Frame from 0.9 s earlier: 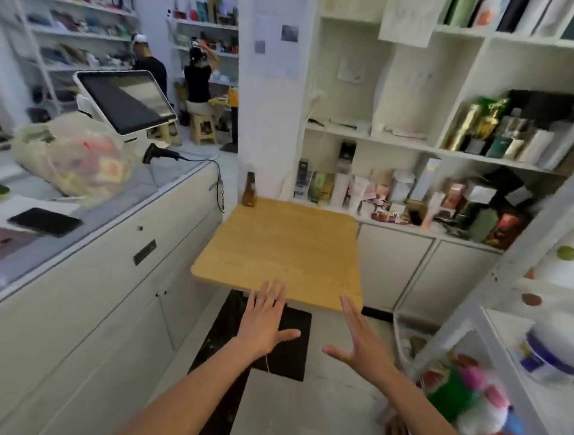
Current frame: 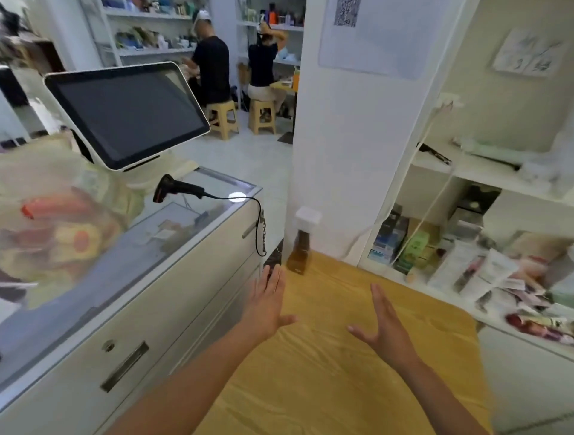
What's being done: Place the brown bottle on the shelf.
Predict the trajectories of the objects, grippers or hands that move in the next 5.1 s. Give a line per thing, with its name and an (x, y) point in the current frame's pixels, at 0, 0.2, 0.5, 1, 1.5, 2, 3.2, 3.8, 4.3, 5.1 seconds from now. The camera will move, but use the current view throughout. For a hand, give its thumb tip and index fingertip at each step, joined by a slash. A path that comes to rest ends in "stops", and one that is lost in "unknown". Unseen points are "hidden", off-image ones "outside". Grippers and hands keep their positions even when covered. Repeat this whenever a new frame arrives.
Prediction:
brown bottle with white square cap: (301, 246) (301, 246) (301, 246) (306, 250) (351, 279) outside hidden hidden hidden hidden
left hand: (299, 312)/(281, 264) (294, 273)/(280, 234) (306, 242)/(292, 214) (303, 248)/(306, 240) (350, 282)/(356, 272) outside unknown
right hand: (345, 328)/(371, 280) (320, 285)/(344, 248) (304, 260)/(325, 237) (298, 258)/(303, 251) (330, 284)/(354, 273) outside unknown

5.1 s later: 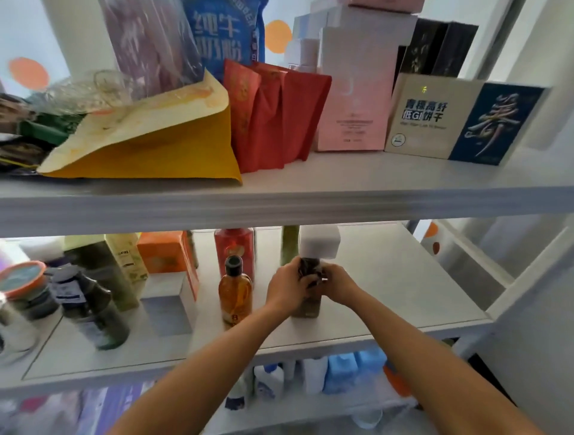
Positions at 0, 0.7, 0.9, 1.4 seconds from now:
left hand: (312, 274)/(309, 261) (287, 269)/(285, 258) (293, 269)/(279, 252) (283, 274)/(283, 255)
right hand: (306, 287)/(307, 273) (327, 285)/(321, 266) (310, 257)/(311, 258) (308, 268)/(310, 272)

